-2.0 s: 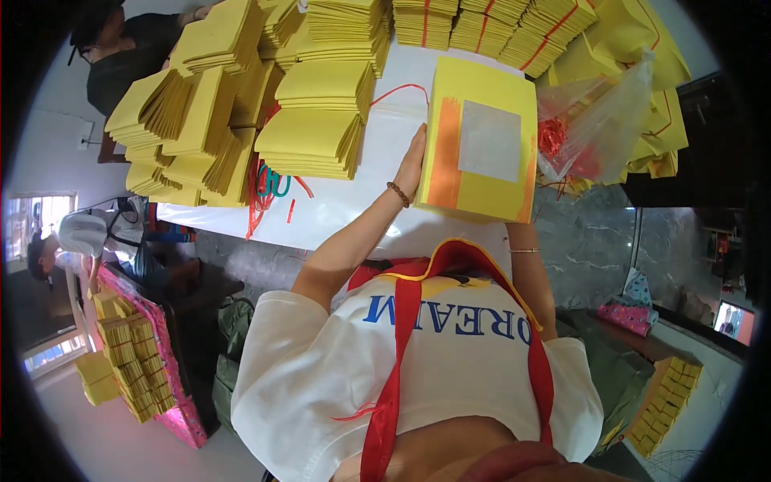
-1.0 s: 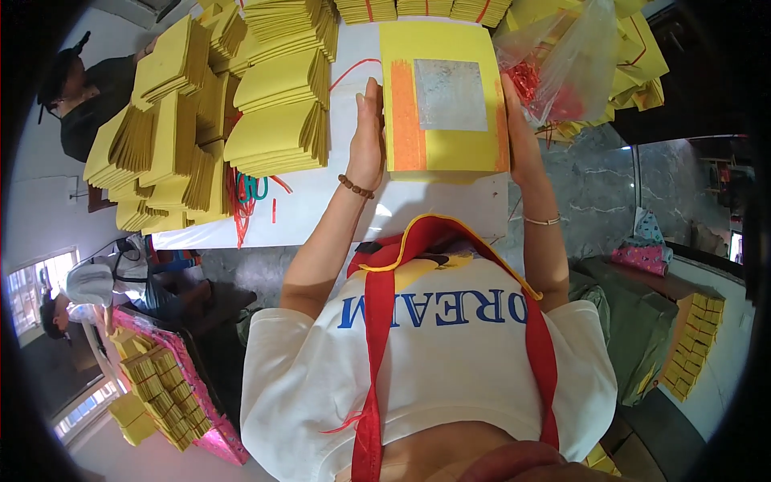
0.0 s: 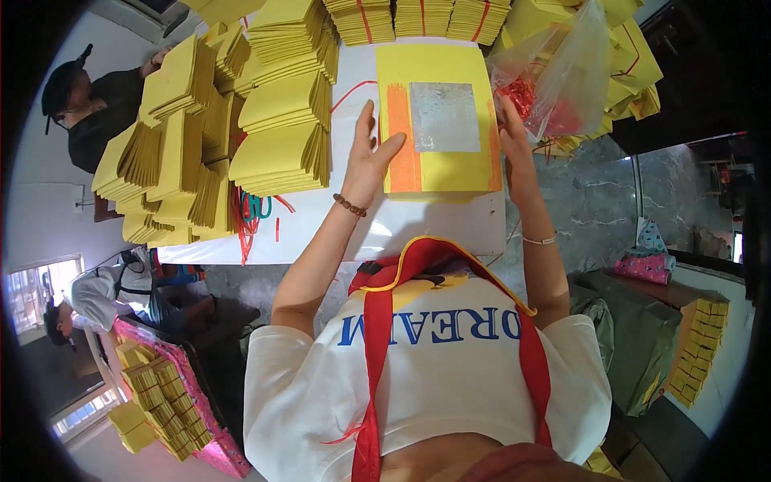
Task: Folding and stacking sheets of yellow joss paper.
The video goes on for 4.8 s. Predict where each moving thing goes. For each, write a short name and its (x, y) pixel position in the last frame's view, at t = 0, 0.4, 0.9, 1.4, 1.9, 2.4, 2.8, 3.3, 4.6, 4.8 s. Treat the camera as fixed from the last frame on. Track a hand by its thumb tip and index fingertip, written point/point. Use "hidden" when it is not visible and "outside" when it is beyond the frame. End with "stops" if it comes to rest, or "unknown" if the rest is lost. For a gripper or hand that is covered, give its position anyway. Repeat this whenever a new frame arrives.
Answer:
thick stack of yellow joss paper: (440, 119) (438, 122) (433, 73) stops
thin bunch of yellow joss sheets: hidden (440, 118) (441, 119) (441, 118) (441, 117) (441, 116) (440, 116) (441, 116) (451, 142) (445, 159)
left hand: (400, 136)/(374, 105) (421, 193)/(421, 151) (417, 175)/(413, 161) (406, 153)/(403, 147) (401, 151)/(399, 152) (399, 146)/(400, 151) (399, 146)/(403, 150) (396, 145)/(402, 151) (380, 159)/(415, 143) (392, 171)/(408, 155)
right hand: (502, 130)/(504, 99) (485, 163)/(470, 142) (509, 146)/(469, 141) (520, 146)/(471, 134) (526, 142)/(473, 129) (508, 147)/(472, 131) (474, 163)/(471, 138) (476, 167)/(470, 136) (487, 156)/(486, 140) (484, 173)/(480, 161)

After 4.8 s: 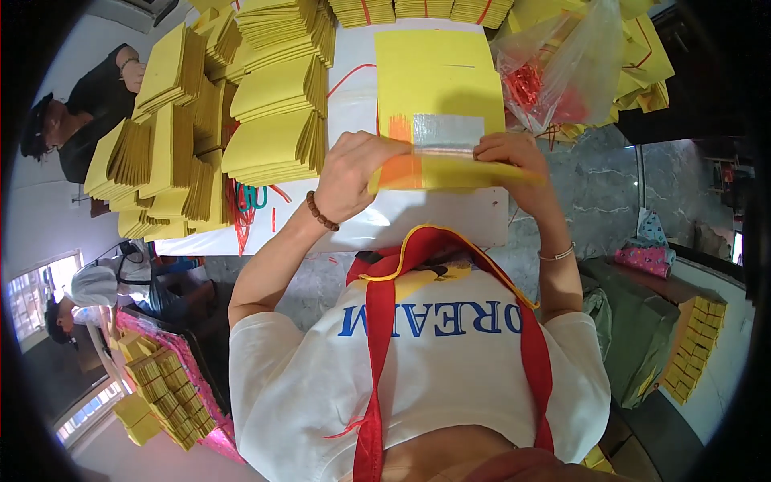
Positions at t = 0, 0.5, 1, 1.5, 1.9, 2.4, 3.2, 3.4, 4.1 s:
thin bunch of yellow joss sheets: (447, 152) (442, 108) (443, 107) (442, 106) (452, 105) (436, 99) (449, 108) (448, 112) (434, 104)
left hand: (391, 163)/(408, 147) (396, 126)/(396, 114) (397, 117)/(378, 83) (398, 123)/(388, 92) (445, 136)/(456, 89) (465, 167)/(471, 113) (449, 140)/(456, 99) (448, 138)/(454, 100) (244, 7)/(247, 12)
right hand: (488, 167)/(484, 154) (489, 141)/(490, 113) (487, 133)/(486, 112) (486, 130)/(486, 112) (485, 131)/(486, 111) (474, 144)/(493, 102) (454, 181)/(462, 136) (457, 179)/(463, 134) (474, 167)/(474, 132)

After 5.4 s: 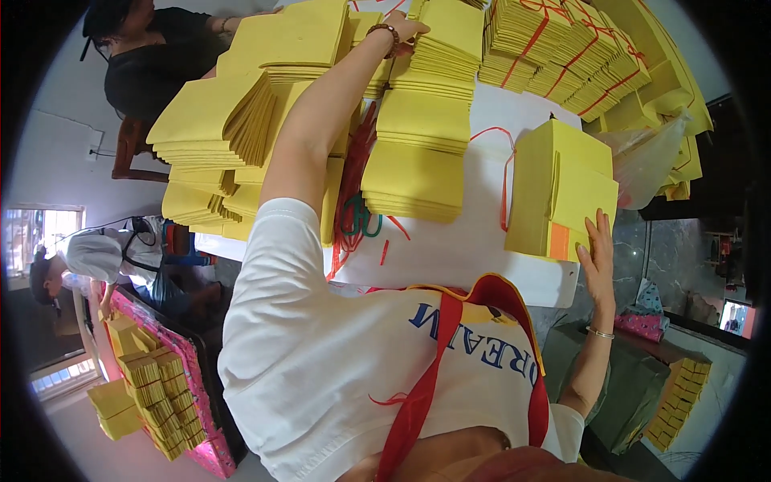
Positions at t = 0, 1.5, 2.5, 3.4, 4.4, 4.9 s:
thin bunch of yellow joss sheets: (583, 199) (583, 199) (583, 199) (589, 203) (523, 260) (448, 266)
left hand: (427, 31)/(406, 23) (418, 17)/(392, 8) (405, 74)/(412, 67) (548, 222)/(573, 211) (467, 261)/(481, 243) (428, 285)/(434, 266)
right hand: (580, 247)/(588, 219) (579, 245)/(589, 217) (590, 207)/(595, 186) (607, 220)/(611, 203) (640, 211)/(623, 191) (627, 205)/(609, 190)

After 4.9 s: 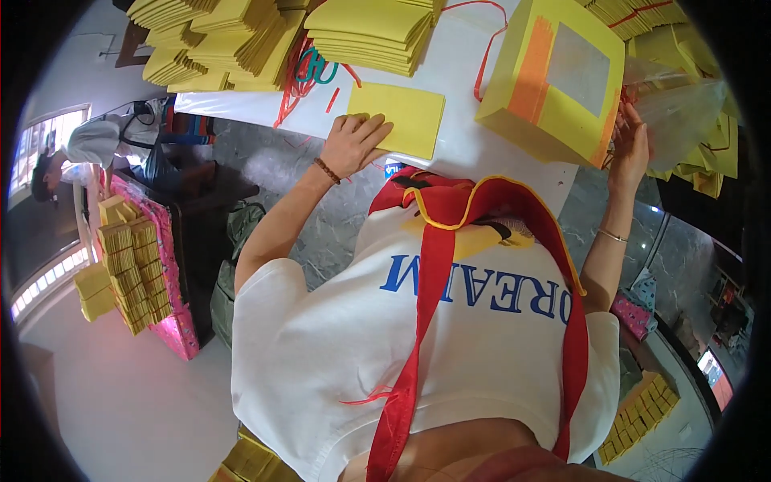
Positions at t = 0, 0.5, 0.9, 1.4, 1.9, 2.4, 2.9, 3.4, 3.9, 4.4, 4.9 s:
thin bunch of yellow joss sheets: (396, 119) (415, 123) stops
thin bunch of yellow joss sheets: hidden hidden (583, 76) (579, 75) (578, 73) (578, 71) (581, 73) (572, 111) (571, 77) (568, 79) (581, 84)
left hand: (381, 148)/(389, 126) (457, 95)/(461, 78) (525, 88)/(523, 53) (520, 104)/(527, 93) (519, 91)/(512, 88) (519, 84)/(513, 86) (520, 94)/(525, 90) (501, 89)/(540, 96) (530, 53)/(516, 65) (535, 54)/(523, 59) (573, 92)/(590, 69)
right hand: (644, 123)/(624, 103) (629, 134)/(617, 108) (626, 149)/(623, 116) (574, 149)/(584, 129) (578, 146)/(586, 128) (584, 150)/(591, 123) (587, 138)/(592, 126) (581, 152)/(593, 133) (605, 118)/(606, 103) (596, 109)/(595, 97) (594, 112)/(596, 100)

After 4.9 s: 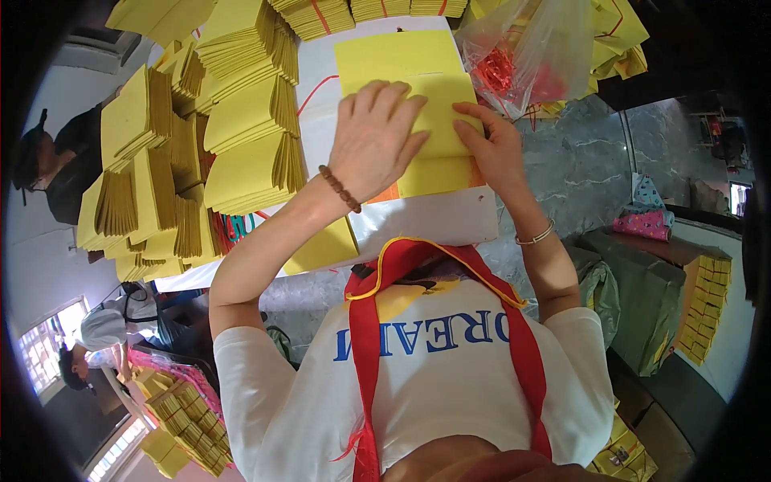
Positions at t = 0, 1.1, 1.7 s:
thin bunch of yellow joss sheets: (422, 118) (417, 119) (311, 127)
left hand: (418, 133)/(419, 98) (426, 159)/(431, 108) (299, 193)/(307, 150)
right hand: (458, 125)/(456, 108) (535, 112)/(509, 91) (522, 120)/(512, 103)

